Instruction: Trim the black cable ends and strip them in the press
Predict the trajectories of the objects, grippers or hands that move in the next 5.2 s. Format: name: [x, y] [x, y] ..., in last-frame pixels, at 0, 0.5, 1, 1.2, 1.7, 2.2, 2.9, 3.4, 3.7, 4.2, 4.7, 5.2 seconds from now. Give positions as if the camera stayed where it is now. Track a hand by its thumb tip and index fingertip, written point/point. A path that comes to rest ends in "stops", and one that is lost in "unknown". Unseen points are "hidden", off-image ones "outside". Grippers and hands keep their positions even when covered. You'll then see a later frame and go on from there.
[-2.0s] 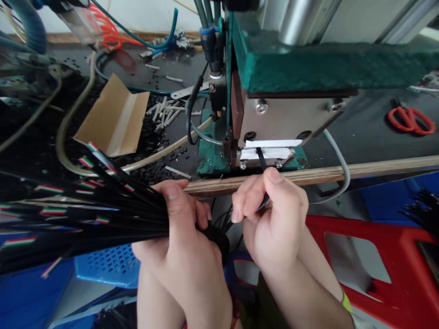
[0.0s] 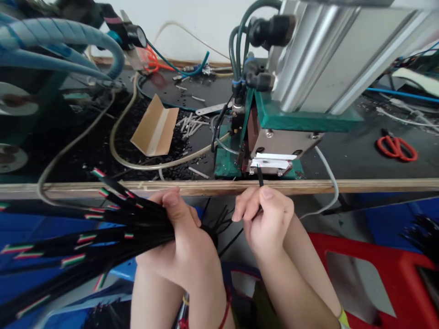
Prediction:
bundle of black cables: [127, 228] [161, 201] [160, 199] [160, 199] [150, 209] [132, 261] [103, 272] [137, 247] [141, 257] [138, 273] [150, 274] [154, 268]
red-handled scissors: [394, 145] [394, 145] [394, 145] [394, 145] [394, 145] [394, 145] [394, 145] [394, 137] [389, 151] [360, 241] outside outside
single black cable: [261, 178] [268, 168] [267, 166] [267, 166] [264, 172] [225, 228] [179, 239] [195, 228] [197, 249] [190, 281] [202, 284] [203, 277]
left hand: [171, 187]/[179, 195] [190, 171]/[199, 179] [188, 171]/[198, 177] [189, 171]/[199, 178] [188, 173]/[196, 183] [200, 223]/[199, 219] [185, 229]/[187, 217] [196, 229]/[191, 220] [189, 252]/[196, 248] [197, 279]/[204, 300] [201, 283]/[200, 305] [200, 276]/[201, 297]
right hand: [258, 184]/[242, 220] [266, 169]/[257, 212] [267, 165]/[256, 209] [265, 167]/[257, 211] [266, 178]/[250, 216] [220, 249]/[218, 274] [169, 282]/[186, 277] [381, 133]/[384, 131] [371, 130]/[384, 122] [340, 223]/[334, 241] outside outside

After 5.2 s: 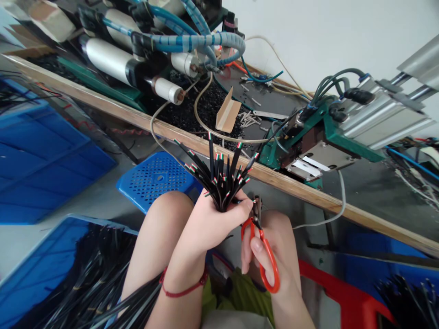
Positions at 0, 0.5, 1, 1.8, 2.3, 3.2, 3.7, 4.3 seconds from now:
bundle of black cables: [222, 187] [223, 188] [224, 190] [224, 190] [224, 191] [213, 186] [210, 185] [208, 185]
red-handled scissors: [259, 243] [258, 243] [258, 243] [257, 243] [257, 243] [363, 230] [434, 222] [434, 222]
left hand: [249, 202]/[247, 212] [250, 203]/[246, 215] [250, 206]/[245, 218] [252, 206]/[245, 218] [252, 206]/[245, 218] [254, 198]/[250, 197] [249, 193]/[243, 193] [250, 195]/[248, 194]

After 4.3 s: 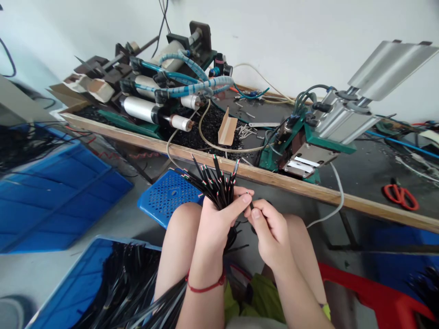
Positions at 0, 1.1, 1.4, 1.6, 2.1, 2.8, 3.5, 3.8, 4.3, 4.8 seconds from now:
bundle of black cables: [219, 189] [228, 195] [228, 196] [227, 195] [225, 193] [218, 188] [224, 195] [205, 190] [199, 193] [214, 189]
single black cable: [252, 206] [260, 213] [260, 215] [258, 216] [263, 214] [258, 215] [257, 216] [280, 222] [257, 221] [273, 239]
left hand: [253, 193]/[252, 193] [261, 201]/[263, 204] [261, 202]/[261, 206] [261, 202]/[260, 207] [258, 198]/[256, 197] [246, 193]/[247, 200] [257, 202]/[254, 200] [240, 190]/[241, 186] [236, 190]/[236, 192] [248, 194]/[248, 197]
right hand: [252, 206]/[247, 222] [263, 219]/[254, 237] [262, 220]/[253, 237] [260, 220]/[251, 238] [263, 222]/[254, 234] [259, 220]/[247, 227] [259, 220]/[248, 224] [285, 218]/[276, 221] [264, 218]/[262, 219] [244, 239]/[227, 240]

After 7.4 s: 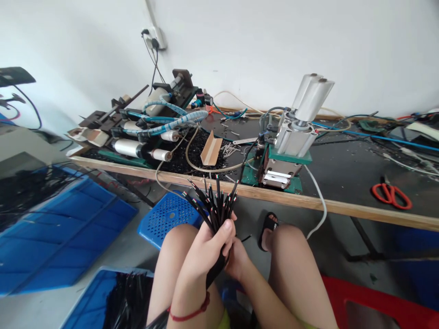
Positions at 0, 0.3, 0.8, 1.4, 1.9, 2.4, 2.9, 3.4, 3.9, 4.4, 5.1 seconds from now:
red-handled scissors: [390, 194] [390, 194] [390, 194] [390, 194] [385, 193] [386, 182] [259, 263] [253, 269] [253, 267] [248, 267] [247, 265]
left hand: [235, 216]/[236, 220] [234, 210]/[227, 217] [240, 215]/[233, 227] [230, 213]/[228, 228] [239, 222]/[238, 229] [240, 230]/[241, 229] [239, 229]/[238, 234] [238, 230]/[238, 235] stops
right hand: [218, 231]/[213, 234] [230, 233]/[226, 261] [234, 207]/[233, 207] [227, 216]/[221, 221] [387, 186]/[397, 192] [368, 181]/[379, 190] [252, 255]/[264, 288] [248, 258]/[258, 290] stops

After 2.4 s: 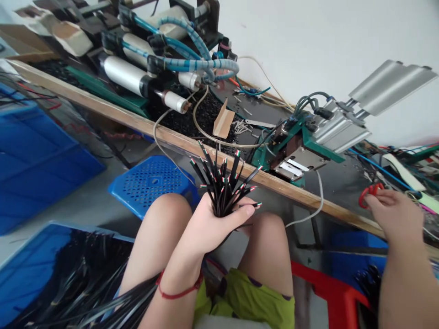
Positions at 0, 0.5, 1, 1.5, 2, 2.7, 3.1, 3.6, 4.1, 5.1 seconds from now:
red-handled scissors: [372, 193] [270, 242] [267, 247] [267, 246] [263, 245] [263, 243] [262, 243] [263, 243] [263, 245] [374, 214]
left hand: [256, 209]/[256, 208] [254, 207]/[252, 213] [255, 208]/[254, 213] [257, 211]/[254, 215] [253, 211]/[251, 214] [252, 211]/[250, 216] [253, 211]/[251, 214] [253, 211]/[251, 216] [254, 212]/[249, 219] [260, 200]/[254, 211]
right hand: [356, 189]/[362, 198] [263, 235]/[261, 265] [261, 237]/[257, 266] [258, 238]/[256, 268] [259, 238]/[255, 270] [258, 238]/[254, 269] [258, 239]/[253, 270] [257, 238]/[256, 273] [258, 241]/[258, 278] [355, 200]/[368, 223]

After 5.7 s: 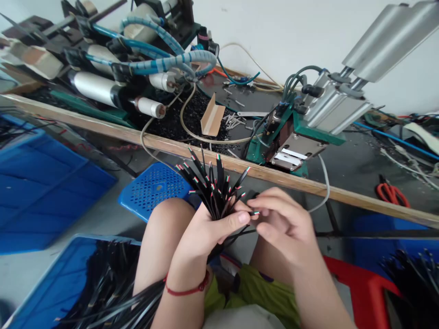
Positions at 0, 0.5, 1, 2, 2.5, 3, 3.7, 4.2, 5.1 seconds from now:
red-handled scissors: [390, 192] [390, 192] [390, 192] [386, 191] [388, 191] [353, 210] [272, 228] [269, 230] [269, 231]
left hand: [256, 213]/[248, 222] [255, 212]/[242, 225] [255, 207]/[244, 221] [259, 201]/[255, 196] [255, 204]/[253, 201] [252, 205]/[251, 204] [250, 207]/[247, 205] [250, 206]/[247, 208] [252, 207]/[247, 211]
right hand: [258, 220]/[253, 202] [248, 215]/[247, 208] [251, 212]/[253, 200] [380, 182]/[388, 193] [389, 188]/[403, 197] [350, 205]/[336, 206] [257, 224]/[296, 237] [259, 227]/[292, 241] [259, 227]/[295, 241]

